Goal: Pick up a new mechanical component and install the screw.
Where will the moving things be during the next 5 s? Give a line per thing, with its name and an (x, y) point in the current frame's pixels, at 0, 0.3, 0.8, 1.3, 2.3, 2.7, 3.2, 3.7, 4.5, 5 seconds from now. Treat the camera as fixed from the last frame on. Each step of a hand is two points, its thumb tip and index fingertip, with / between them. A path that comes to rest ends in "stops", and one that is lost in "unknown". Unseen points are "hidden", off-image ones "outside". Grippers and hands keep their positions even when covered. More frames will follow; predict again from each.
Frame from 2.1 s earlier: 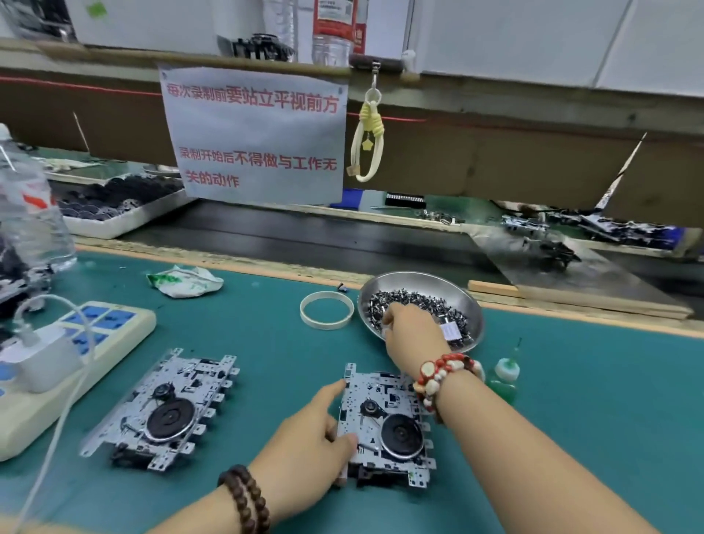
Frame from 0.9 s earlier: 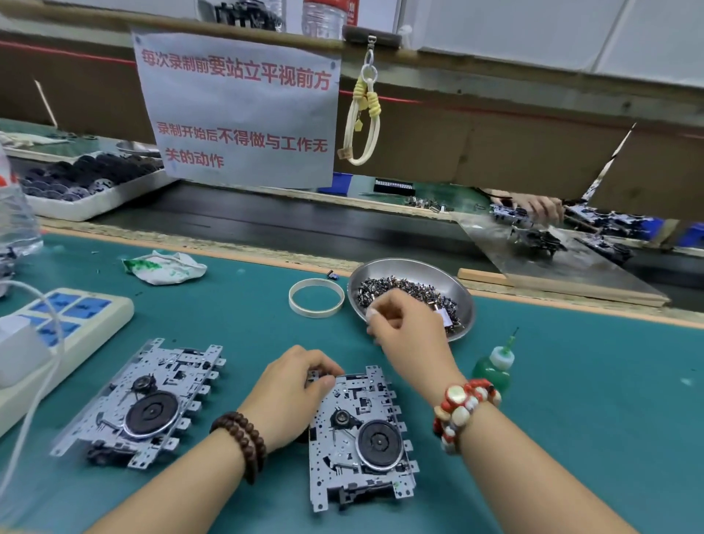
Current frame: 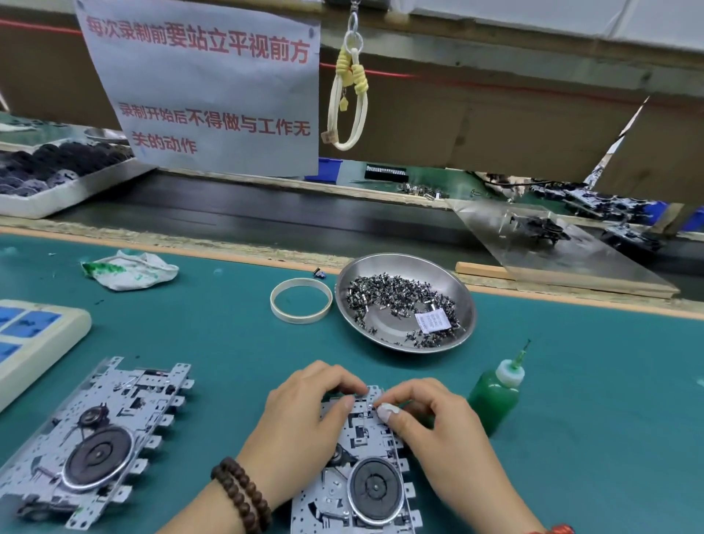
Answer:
metal cassette mechanism with black flywheel: (357, 468) (364, 446) (370, 444) (373, 454) (374, 500) (372, 497) (374, 494) stops
left hand: (358, 389)/(375, 397) (355, 390)/(379, 404) (372, 396)/(371, 406) (371, 398)/(370, 406) (361, 411)/(393, 413) (358, 412)/(395, 412) (356, 420)/(400, 413) (353, 423)/(401, 419) (351, 436)/(387, 412) (355, 431)/(385, 413)
right hand: (373, 411)/(376, 420) (369, 413)/(375, 421) (371, 410)/(373, 415) (375, 418)/(368, 411) (375, 422)/(379, 400) stops

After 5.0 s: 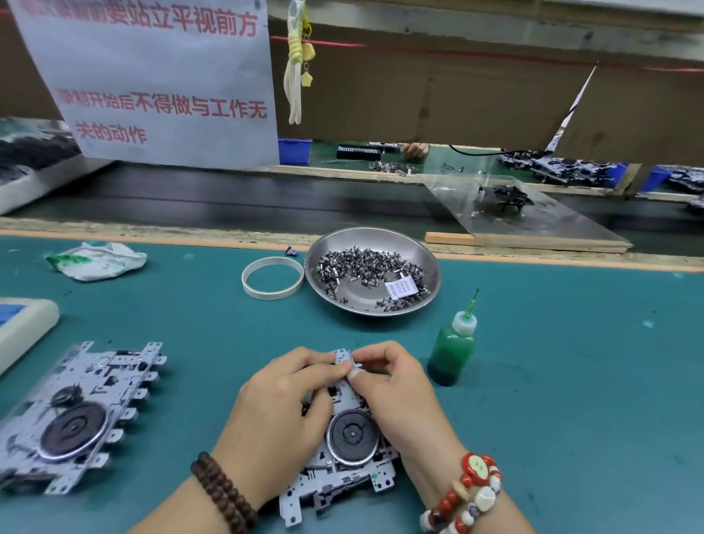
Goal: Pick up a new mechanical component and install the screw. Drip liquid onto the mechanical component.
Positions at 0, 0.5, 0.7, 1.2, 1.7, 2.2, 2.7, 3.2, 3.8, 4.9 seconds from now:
metal cassette mechanism with black flywheel: (342, 435) (343, 435) (341, 434) (331, 427) (337, 424) (348, 420) stops
green squeeze bottle with needle tip: (452, 350) (452, 350) (452, 350) (452, 350) (450, 346) (488, 321) (450, 343) (446, 344) (444, 345) (436, 340)
left hand: (324, 387)/(352, 369) (323, 387)/(353, 371) (323, 382)/(351, 374) (298, 361)/(320, 328) (299, 401)/(297, 372) (306, 396)/(321, 376) (307, 401)/(327, 390) (307, 398)/(325, 385) (305, 401)/(326, 390) (320, 410)/(324, 384)
right hand: (343, 366)/(348, 358) (343, 365)/(348, 358) (344, 367)/(349, 358) (454, 391)/(459, 364) (427, 346)/(434, 340) (488, 333)/(492, 306) (438, 343)/(444, 327) (436, 340)/(437, 334) (437, 343)/(436, 341) (414, 334)/(427, 326)

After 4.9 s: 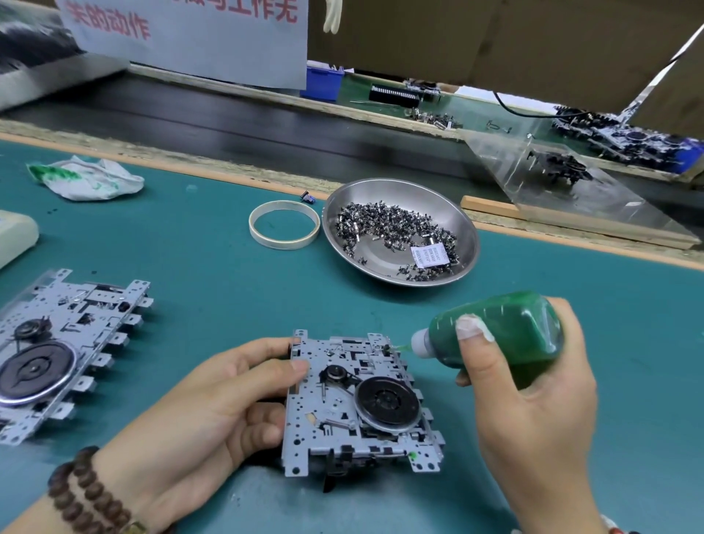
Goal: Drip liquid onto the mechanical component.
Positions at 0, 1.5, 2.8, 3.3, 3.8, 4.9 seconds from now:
green squeeze bottle with needle tip: (495, 334) (493, 338) (532, 337) (465, 359) (449, 360) (485, 357)
left hand: (326, 390)/(333, 357) (331, 386)/(334, 360) (325, 388)/(336, 356) (329, 372)/(331, 328) (326, 363)/(330, 325) (336, 396)/(330, 318)
right hand: (468, 323)/(480, 312) (473, 326)/(480, 319) (526, 315)/(521, 319) (469, 343)/(457, 344) (454, 344)/(438, 345) (503, 324)/(459, 330)

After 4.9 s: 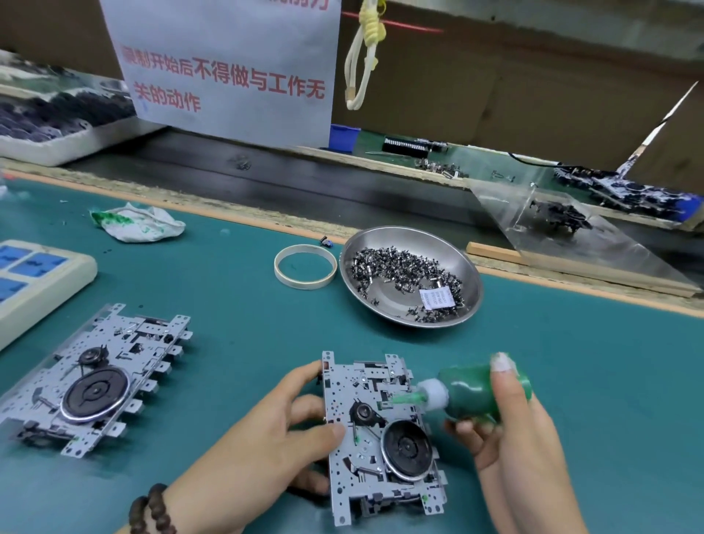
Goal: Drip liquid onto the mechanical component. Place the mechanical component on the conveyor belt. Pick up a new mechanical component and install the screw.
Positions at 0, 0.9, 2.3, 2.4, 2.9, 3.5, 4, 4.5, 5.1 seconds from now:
metal cassette mechanism with black flywheel: (380, 435) (314, 303) (574, 221) (590, 216) (587, 234) stops
metal cassette mechanism with black flywheel: (97, 380) (97, 380) (97, 380) (97, 380) (97, 380) (97, 380) (153, 381) (346, 423) (349, 415)
green squeeze bottle with needle tip: (479, 393) (455, 389) hidden hidden hidden (448, 390) stops
left hand: (350, 426)/(346, 355) (276, 328)/(292, 273) (556, 194)/(550, 188) (547, 184)/(540, 182) (524, 120)/(537, 136) (62, 248)/(60, 204) (158, 336)/(141, 285) (352, 374)/(343, 324) (347, 360)/(340, 329)
right hand: (498, 365)/(461, 370) (416, 407)/(447, 369) (586, 238)/(581, 250) (586, 227)/(586, 240) (513, 140)/(491, 134) (178, 274)/(152, 261) (155, 381)/(154, 307) (430, 294)/(420, 290) (413, 314)/(415, 312)

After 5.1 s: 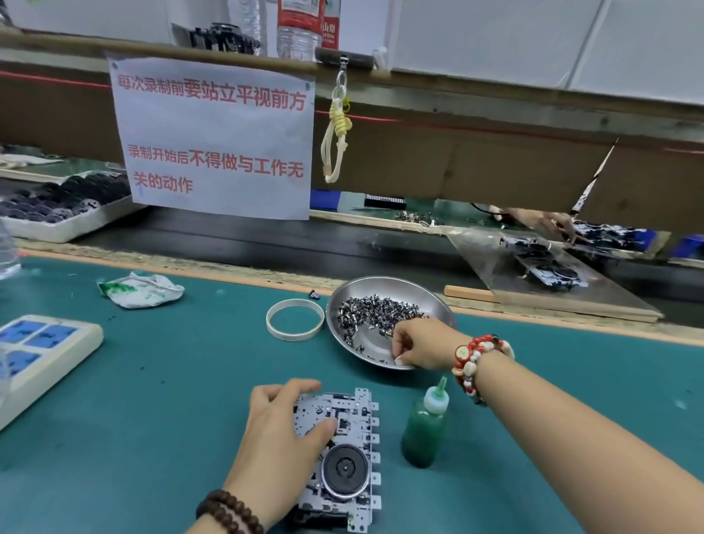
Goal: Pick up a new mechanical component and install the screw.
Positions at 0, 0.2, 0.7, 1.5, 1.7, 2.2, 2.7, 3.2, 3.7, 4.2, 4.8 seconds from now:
metal cassette mechanism with black flywheel: (337, 458) (332, 461) (323, 473) (308, 480) (283, 480) (286, 477) (294, 464) (302, 455) (304, 453) (306, 459) (319, 452)
tiny dark screw: hidden hidden hidden (366, 416) (313, 418) (317, 417) (322, 414) (321, 414) (321, 408) (324, 412) hidden
left hand: (334, 406)/(326, 376) (325, 409)/(319, 377) (323, 414)/(317, 386) (310, 394)/(328, 376) (290, 398)/(310, 381) (292, 394)/(310, 389) (296, 392)/(313, 388) (303, 392)/(317, 386) (320, 395)/(319, 406) (320, 402)/(317, 415) (326, 410)/(344, 388)
right hand: (396, 357)/(397, 355) (395, 353)/(398, 353) (403, 343)/(397, 348) (362, 420)/(366, 429) (318, 420)/(312, 423) (319, 417)/(317, 424) (324, 414)/(321, 422) (323, 411)/(322, 420) (321, 410)/(319, 415) (323, 415)/(318, 413) (333, 415)/(326, 396)

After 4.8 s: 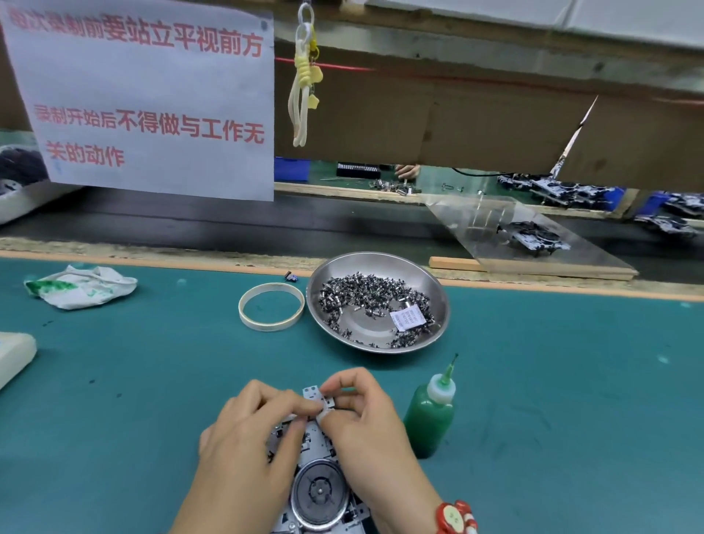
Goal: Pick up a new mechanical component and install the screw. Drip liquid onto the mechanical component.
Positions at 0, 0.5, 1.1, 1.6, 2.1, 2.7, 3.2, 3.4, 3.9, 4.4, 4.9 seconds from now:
metal cassette mechanism with black flywheel: (316, 471) (310, 470) (297, 479) (340, 464) (340, 461) (335, 447) stops
green squeeze bottle with needle tip: (429, 417) (429, 417) (429, 417) (425, 387) (449, 358) (448, 371) (435, 371) (437, 373) (440, 374) stops
left hand: (318, 412)/(337, 387) (290, 430)/(326, 400) (260, 469)/(257, 424) (302, 457)/(311, 429) (293, 469)/(294, 400) (282, 499)/(296, 393) (257, 494)/(279, 386) (262, 496)/(277, 388) (270, 492)/(281, 398) (269, 508)/(284, 393) (265, 510)/(284, 386)
right hand: (324, 412)/(315, 393) (320, 410)/(313, 393) (445, 462)/(504, 404) (406, 399)/(407, 358) (462, 356)/(438, 334) (419, 377)/(423, 359) (424, 370)/(420, 345) (425, 370)/(419, 366) (429, 368)/(422, 372) (425, 364)/(420, 367) (418, 368)/(423, 371)

